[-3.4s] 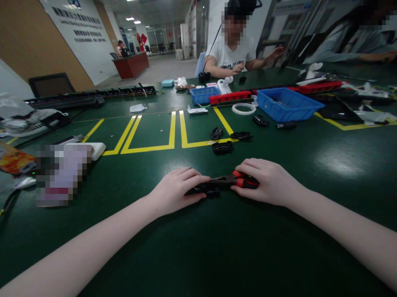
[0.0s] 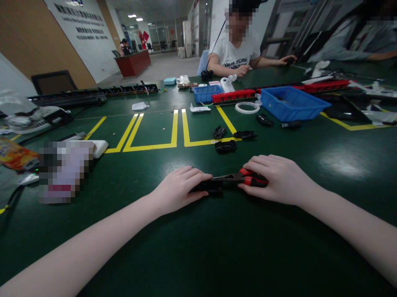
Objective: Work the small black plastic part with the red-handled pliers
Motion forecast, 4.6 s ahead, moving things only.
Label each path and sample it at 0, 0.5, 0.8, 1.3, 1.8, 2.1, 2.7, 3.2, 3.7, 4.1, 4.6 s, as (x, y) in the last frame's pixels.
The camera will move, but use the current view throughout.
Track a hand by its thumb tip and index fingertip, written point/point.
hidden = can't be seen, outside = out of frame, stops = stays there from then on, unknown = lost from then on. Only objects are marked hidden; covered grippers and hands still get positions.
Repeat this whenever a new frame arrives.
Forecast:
small black plastic part: (210, 187) (209, 187) (209, 187) (209, 187) (209, 186) (207, 189) (199, 184) (200, 183) (200, 185) (202, 185) (208, 186)
left hand: (204, 192)/(211, 178) (204, 192)/(211, 176) (205, 192)/(212, 176) (204, 190)/(212, 178) (202, 186)/(212, 177) (211, 200)/(214, 177) (201, 188)/(208, 178) (207, 194)/(208, 179) (207, 195)/(208, 181) (212, 197)/(210, 182) (219, 198)/(217, 183)
right hand: (241, 183)/(243, 173) (238, 184)/(241, 174) (237, 184)/(239, 175) (238, 183)/(240, 172) (239, 182)/(239, 170) (239, 182)/(236, 169) (237, 182)/(233, 166) (241, 184)/(235, 160) (249, 182)/(244, 161) (250, 182)/(251, 166) (252, 186)/(249, 165)

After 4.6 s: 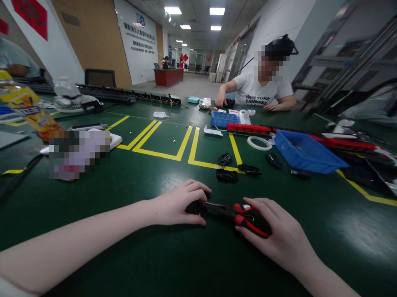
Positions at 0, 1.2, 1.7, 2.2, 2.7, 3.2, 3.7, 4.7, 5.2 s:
red-handled needle-nose pliers: (236, 214) (237, 217) (237, 220) (237, 226) (238, 225) (242, 223) (241, 227) (241, 221) (240, 219)
small black plastic part: (197, 209) (197, 209) (197, 213) (197, 220) (197, 219) stops
left hand: (204, 225)/(206, 208) (204, 228)/(214, 195) (203, 232)/(216, 196) (203, 242)/(213, 208) (203, 241)/(213, 209) (204, 241)/(213, 208) (203, 239)/(211, 213) (203, 238)/(212, 210) (204, 237)/(212, 209)
right hand: (241, 224)/(243, 201) (243, 225)/(244, 204) (241, 230)/(240, 207) (242, 236)/(238, 213) (243, 234)/(239, 212) (249, 231)/(245, 204) (247, 235)/(240, 209) (252, 228)/(246, 206) (253, 226)/(246, 202)

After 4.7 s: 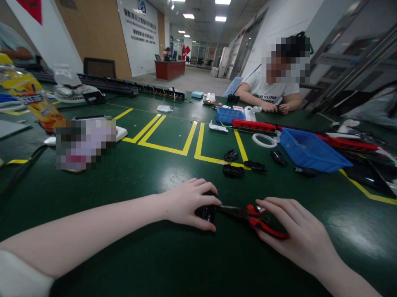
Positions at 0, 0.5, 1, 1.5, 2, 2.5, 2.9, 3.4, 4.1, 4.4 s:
right hand: (261, 223)/(255, 202) (261, 221)/(255, 198) (260, 222)/(255, 197) (257, 222)/(253, 201) (256, 225)/(250, 205) (255, 223)/(251, 201) (254, 224)/(251, 202) (253, 225)/(250, 205) stops

